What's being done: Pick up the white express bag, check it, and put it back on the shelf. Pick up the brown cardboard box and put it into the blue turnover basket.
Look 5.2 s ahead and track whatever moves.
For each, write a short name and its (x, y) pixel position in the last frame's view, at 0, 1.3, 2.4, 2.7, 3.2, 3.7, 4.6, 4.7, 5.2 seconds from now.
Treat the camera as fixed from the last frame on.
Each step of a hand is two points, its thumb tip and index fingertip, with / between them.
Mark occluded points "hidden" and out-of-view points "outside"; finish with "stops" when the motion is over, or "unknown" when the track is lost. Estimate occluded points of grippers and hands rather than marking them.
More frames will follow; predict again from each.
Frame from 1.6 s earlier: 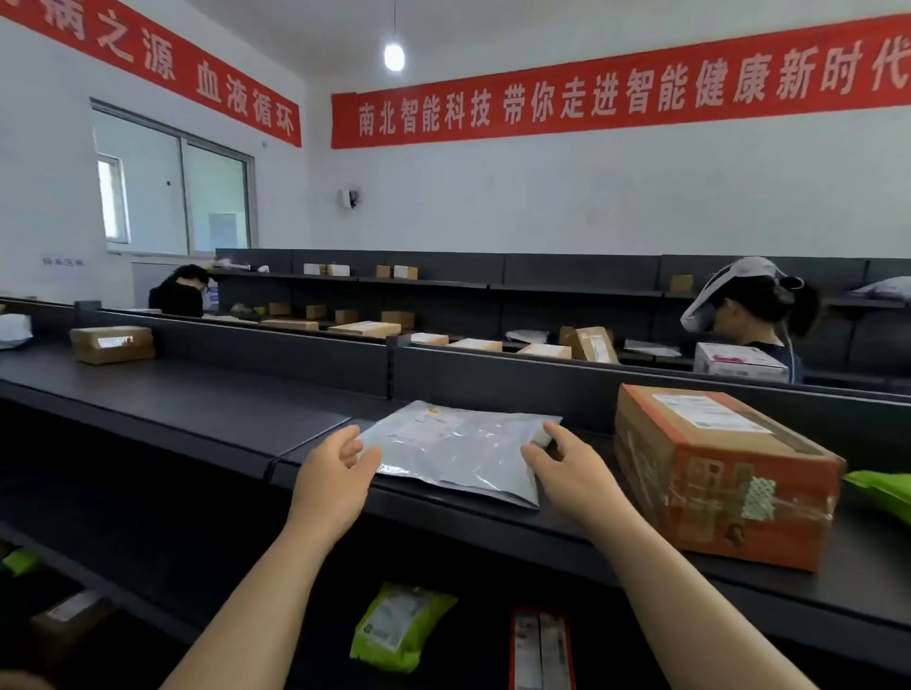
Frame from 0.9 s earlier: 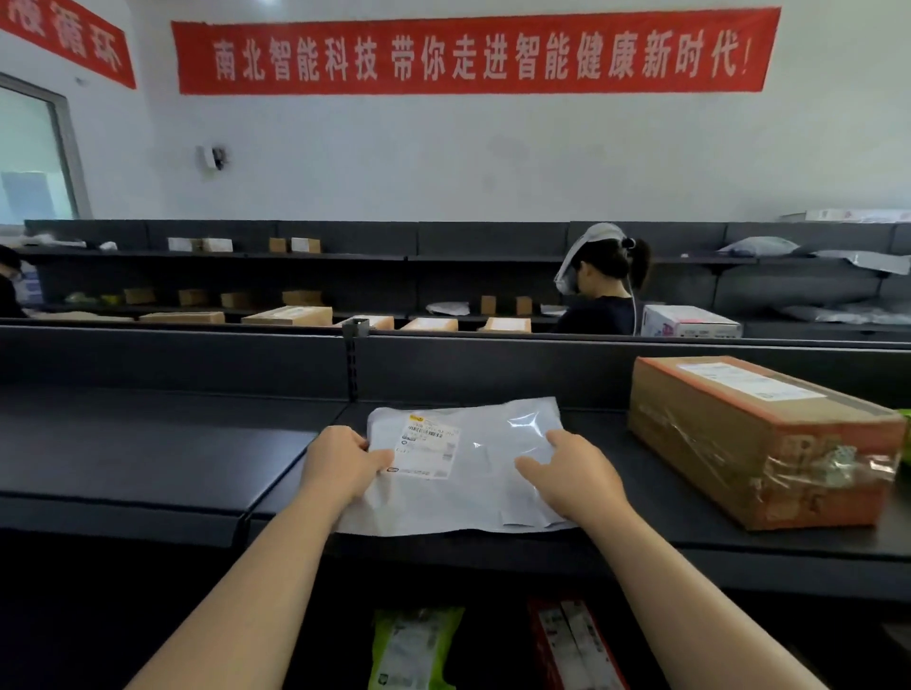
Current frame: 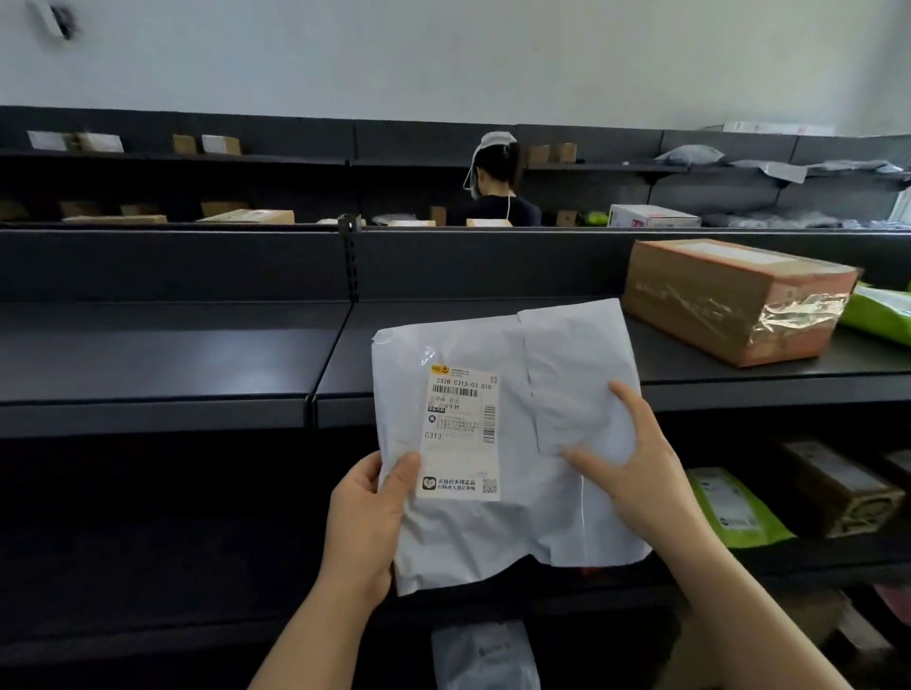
white express bag: (510, 441) (493, 334) (505, 332) (505, 332) (505, 332) (505, 332) (505, 332) (505, 332) hidden
brown cardboard box with orange edges: (737, 299) (737, 299) (722, 307) (761, 320) (829, 365) (843, 408) outside outside outside
left hand: (417, 456)/(423, 457) (413, 327)/(409, 328) (748, 248)/(684, 275) (785, 254)/(755, 274) outside/(835, 354) outside/(868, 410) outside outside outside
right hand: (566, 445)/(612, 378) (540, 308)/(555, 290) (813, 249)/(828, 245) (845, 258)/(830, 264) outside outside outside outside outside

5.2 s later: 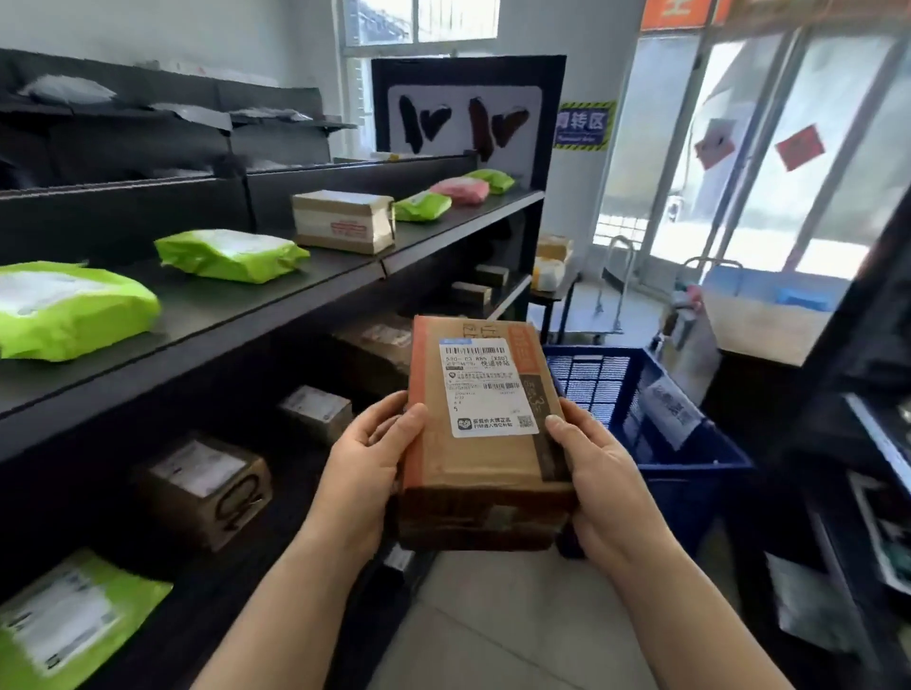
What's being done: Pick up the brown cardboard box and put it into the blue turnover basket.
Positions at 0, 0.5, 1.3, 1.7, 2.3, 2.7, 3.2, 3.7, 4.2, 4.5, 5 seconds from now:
brown cardboard box with orange edges: (481, 430) (628, 382) (620, 332) (633, 343) (618, 381) (609, 402) (608, 421) stops
left hand: (422, 406)/(412, 388) (602, 351)/(591, 349) (605, 307)/(603, 311) (622, 319)/(620, 324) (610, 361)/(610, 364) (600, 385)/(604, 386) (597, 405)/(602, 408) (594, 414)/(594, 413) (595, 399)/(596, 400) (598, 379)/(599, 379) (601, 355)/(601, 354)
right hand: (547, 415)/(537, 394) (671, 362)/(667, 360) (645, 320)/(646, 325) (656, 332)/(656, 337) (638, 378)/(633, 377) (621, 399)/(619, 401) (615, 418)/(616, 428) (608, 420)/(607, 426) (616, 412)/(619, 417) (620, 391)/(620, 392) (630, 361)/(627, 362)

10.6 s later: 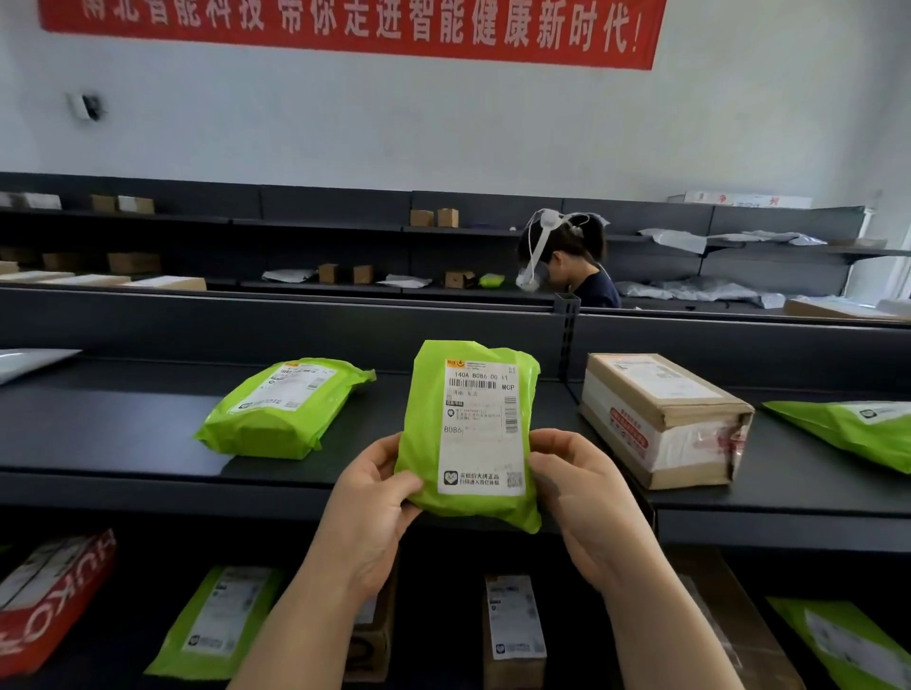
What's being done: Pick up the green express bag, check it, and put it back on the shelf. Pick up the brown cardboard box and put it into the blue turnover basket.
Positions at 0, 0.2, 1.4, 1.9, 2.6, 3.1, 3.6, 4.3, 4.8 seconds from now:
green express bag: (473, 434) (467, 439) (464, 405) (459, 405) (459, 405) (459, 405) (459, 405) hidden hidden
small brown cardboard box with white tape: (663, 417) (663, 417) (663, 417) (657, 420) (703, 421) (744, 463) (758, 466) outside outside
left hand: (423, 481)/(428, 438) (421, 492)/(427, 446) (436, 406)/(423, 391) (618, 380)/(605, 382) (715, 424)/(688, 413) (780, 506)/(715, 460) (787, 512)/(726, 465) outside outside
right hand: (525, 461)/(519, 442) (528, 470)/(520, 450) (513, 405)/(501, 412) (730, 374)/(727, 384) (797, 433)/(797, 432) (871, 512)/(842, 491) (888, 518)/(854, 494) outside outside

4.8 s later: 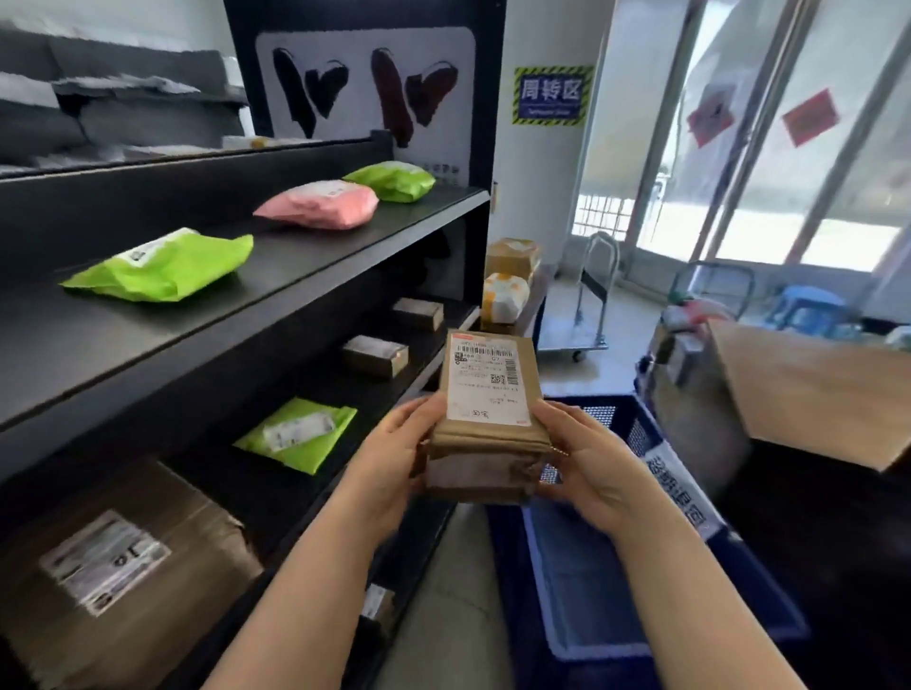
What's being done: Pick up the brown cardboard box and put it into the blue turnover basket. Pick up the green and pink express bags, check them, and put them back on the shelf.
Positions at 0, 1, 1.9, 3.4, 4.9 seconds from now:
small brown cardboard box with white tape: (487, 413) (623, 419) (607, 485) (610, 515) hidden
left hand: (446, 396)/(454, 398) (610, 399)/(608, 414) (598, 470)/(599, 478) (591, 506)/(592, 510) (427, 249)/(434, 231)
right hand: (528, 406)/(521, 408) (647, 413)/(642, 415) (620, 488)/(614, 490) (616, 520)/(618, 525) (477, 232)/(469, 222)

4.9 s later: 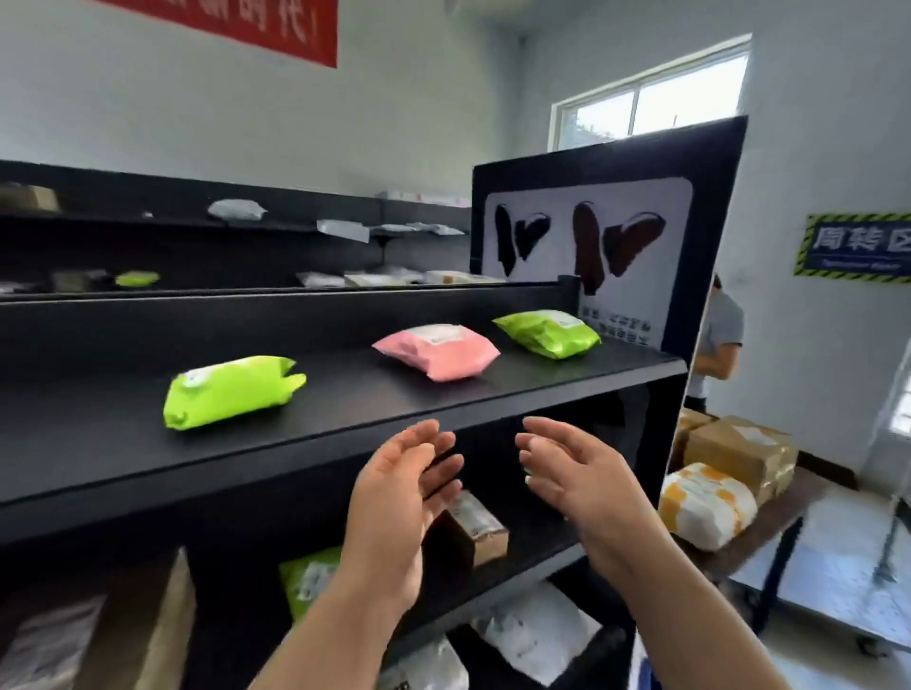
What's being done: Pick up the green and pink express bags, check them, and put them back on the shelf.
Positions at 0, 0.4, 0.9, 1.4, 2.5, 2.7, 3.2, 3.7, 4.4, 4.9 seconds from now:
green express bag: (231, 390) (231, 390) (214, 397) (189, 427) (182, 390) (198, 385) (224, 384) stops
left hand: (424, 450)/(445, 428) (144, 392)/(126, 396) (150, 392)/(170, 394) (108, 479)/(111, 409) (96, 397)/(123, 386) (128, 395)/(157, 386) (177, 348)/(171, 344) (417, 344)/(419, 338) (416, 367)/(413, 345) (421, 376)/(415, 350)
right hand: (529, 442)/(519, 423) (290, 361)/(297, 349) (252, 370)/(256, 383) (220, 398)/(249, 403) (246, 365)/(231, 375) (277, 355)/(257, 364) (347, 344)/(338, 347) (471, 328)/(473, 332) (468, 349)/(470, 347) (476, 356)/(477, 352)

